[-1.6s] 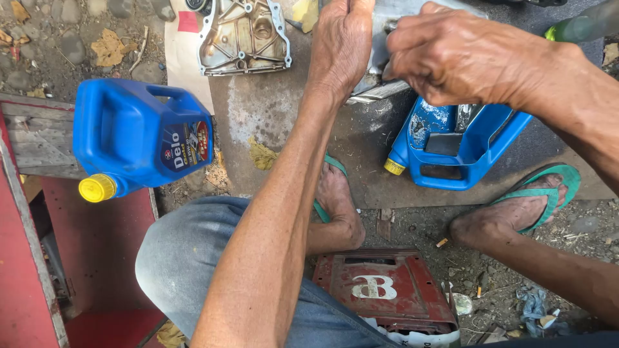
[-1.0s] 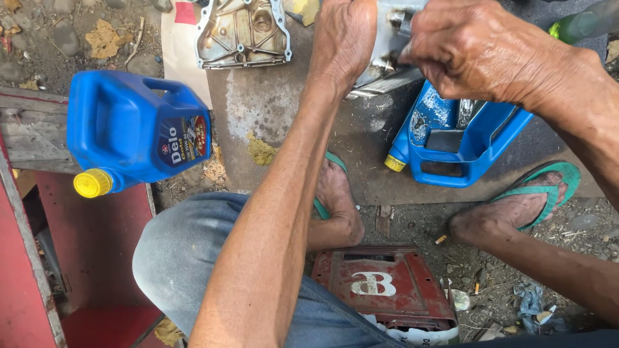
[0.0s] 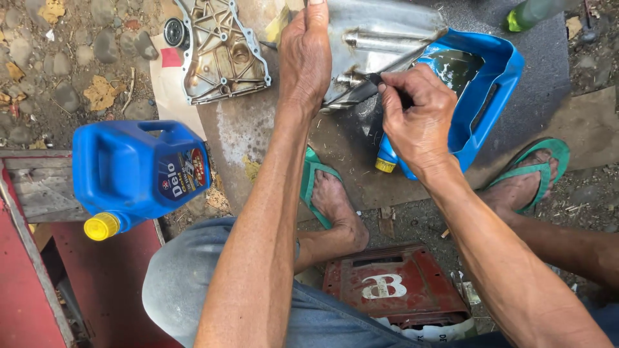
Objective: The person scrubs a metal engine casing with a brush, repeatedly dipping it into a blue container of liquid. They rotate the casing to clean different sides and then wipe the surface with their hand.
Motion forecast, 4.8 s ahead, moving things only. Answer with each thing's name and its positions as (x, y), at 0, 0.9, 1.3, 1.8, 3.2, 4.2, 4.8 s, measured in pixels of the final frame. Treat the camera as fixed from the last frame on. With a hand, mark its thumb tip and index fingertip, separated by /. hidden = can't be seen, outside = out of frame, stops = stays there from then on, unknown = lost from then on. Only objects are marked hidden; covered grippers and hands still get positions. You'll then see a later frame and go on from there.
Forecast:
small dark scrubbing piece: (375, 79) (356, 88) (367, 89) (372, 82) (358, 84) (357, 74) (359, 74)
left hand: outside/(333, 39) outside/(332, 34) outside/(315, 40) outside/(322, 41) outside/(326, 33) outside/(321, 35) outside/(325, 29)
right hand: (386, 86)/(383, 82) (363, 99)/(363, 95) (371, 100)/(376, 94) (374, 91)/(370, 94) (365, 92)/(361, 106) (366, 80)/(367, 96) (368, 81)/(365, 90)

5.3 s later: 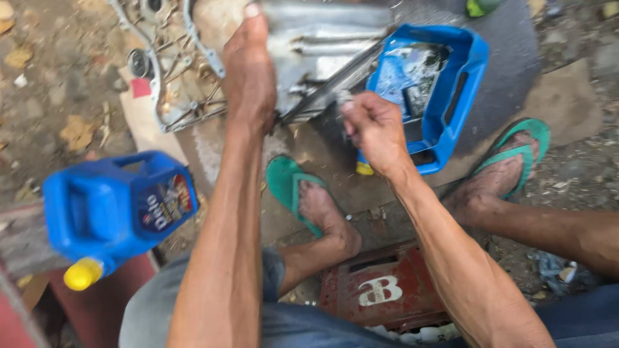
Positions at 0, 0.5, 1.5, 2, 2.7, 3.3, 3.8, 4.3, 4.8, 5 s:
small dark scrubbing piece: (343, 99) (406, 92) (323, 75) (311, 88) (318, 92) (306, 105) (307, 104) (318, 100) (309, 98) (366, 79)
left hand: (252, 14)/(261, 18) (253, 17)/(286, 39) (245, 15)/(277, 50) (241, 18)/(277, 50) (240, 17)/(266, 56) (238, 18)/(278, 36) (241, 20)/(279, 40) (241, 21)/(277, 50) (237, 21)/(272, 58) (238, 17)/(275, 50)
right hand: (347, 108)/(347, 116) (423, 70)/(425, 70) (326, 87)/(324, 98) (323, 99)/(325, 108) (329, 105)/(325, 109) (312, 114)/(306, 116) (314, 112)/(304, 128) (322, 109)/(323, 116) (315, 113)/(312, 106) (368, 96)/(365, 87)

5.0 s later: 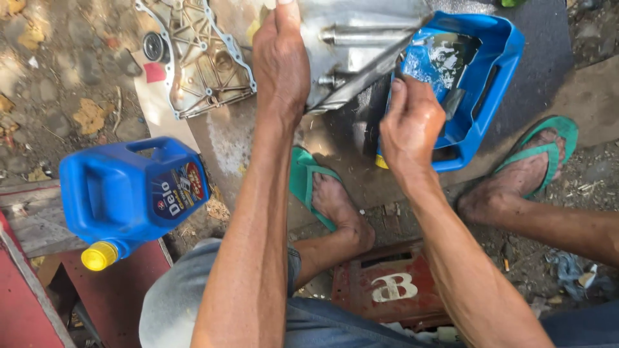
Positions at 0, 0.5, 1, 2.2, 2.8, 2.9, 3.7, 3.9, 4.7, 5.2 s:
silver metal engine casing (oil pan): (348, 43) (335, 40) (340, 41) (346, 34) (343, 37) (345, 32) (346, 32) (344, 36) (347, 36) (354, 40)
small dark scrubbing piece: (399, 70) (344, 70) (349, 76) hidden hidden hidden hidden hidden hidden (429, 73)
cut-open blue plastic jug basin: (457, 89) (457, 89) (457, 89) (457, 89) (454, 95) (438, 91) (426, 104) (448, 111) stops
left hand: outside/(306, 37) outside/(303, 16) outside/(297, 35) outside/(304, 33) outside/(313, 26) outside/(311, 23) outside/(307, 31) outside/(307, 27) outside/(283, 11) outside/(320, 30)
right hand: (399, 87)/(396, 78) (362, 75)/(353, 70) (353, 90)/(354, 88) (459, 100)/(476, 81) (406, 138)/(393, 118) (389, 138)/(377, 121) (454, 86)/(452, 76) (450, 114)/(446, 106) (425, 92)/(419, 84) (429, 77)/(440, 62)

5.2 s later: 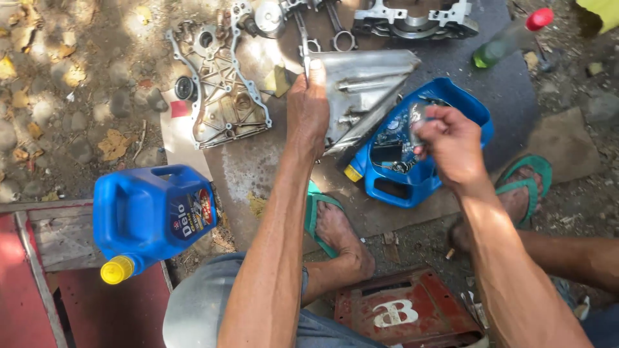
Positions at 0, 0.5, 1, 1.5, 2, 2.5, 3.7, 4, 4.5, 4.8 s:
silver metal engine casing (oil pan): (358, 92) (367, 89) (367, 83) (369, 77) (367, 83) (366, 84) (378, 101) (371, 99) stops
small dark scrubbing piece: (418, 120) (353, 129) (364, 136) (361, 116) (360, 118) (355, 116) (366, 123) (405, 103) (391, 104) (396, 112)
left hand: (317, 62)/(331, 83) (324, 65)/(324, 82) (321, 62)/(332, 77) (320, 53)/(326, 70) (321, 48)/(337, 75) (314, 47)/(337, 74) (327, 73)/(336, 80) (332, 79)/(337, 83) (331, 78)/(349, 97) (324, 75)/(342, 83)
right hand: (418, 123)/(426, 112) (352, 139)/(360, 131) (369, 142)/(366, 133) (369, 129)/(365, 118) (364, 132)/(361, 123) (360, 129)/(357, 118) (363, 134)/(367, 131) (414, 118)/(422, 99) (404, 111)/(406, 111) (407, 117)/(402, 106)

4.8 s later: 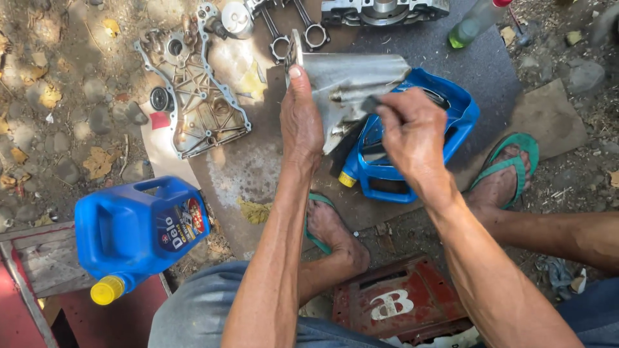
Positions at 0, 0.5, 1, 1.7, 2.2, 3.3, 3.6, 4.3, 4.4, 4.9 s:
silver metal engine casing (oil pan): (344, 92) (347, 94) (342, 96) (335, 109) (337, 95) (329, 94) (340, 113) (343, 107) (343, 106) (335, 93)
small dark scrubbing piece: (371, 104) (362, 110) (376, 101) (319, 79) (318, 111) (359, 100) (369, 97) (369, 93) (380, 90) hidden
left hand: (291, 72)/(316, 77) (301, 71)/(311, 73) (294, 78)/(305, 74) (300, 93)/(326, 101) (295, 96)/(321, 105) (300, 98)/(322, 101) (297, 103)/(309, 97) (301, 93)/(314, 95) (297, 91)/(310, 91) (293, 70)/(307, 79)
right hand: (383, 108)/(376, 97) (369, 114)/(366, 111) (381, 104)/(383, 105) (320, 83)/(320, 89) (324, 114)/(321, 123) (324, 109)/(321, 118) (376, 98)/(369, 95) (376, 95)/(370, 93) (384, 94)/(378, 92) (431, 120)/(432, 111)

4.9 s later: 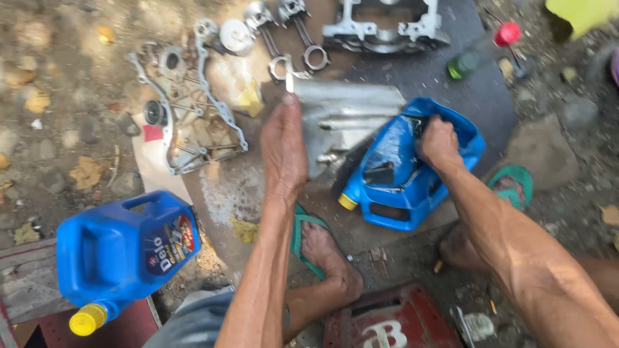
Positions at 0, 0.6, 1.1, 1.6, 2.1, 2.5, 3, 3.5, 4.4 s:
silver metal engine casing (oil pan): (335, 120) (332, 116) (323, 116) (338, 99) (341, 101) (344, 98) (349, 100) (352, 104) (308, 135)
left hand: (291, 98)/(306, 103) (301, 96)/(302, 102) (274, 86)/(279, 99) (302, 73)/(302, 89) (293, 73)/(303, 86) (298, 68)/(297, 80) (302, 69)/(289, 85) (299, 83)/(303, 85) (258, 124)/(268, 131)
right hand: (429, 138)/(430, 128) (422, 121)/(428, 105) (372, 153)/(373, 144) (393, 135)/(390, 125) (382, 104)/(385, 91) (356, 127)/(358, 125) (359, 129)/(361, 121) (401, 85)/(402, 76) (452, 149)/(490, 149)

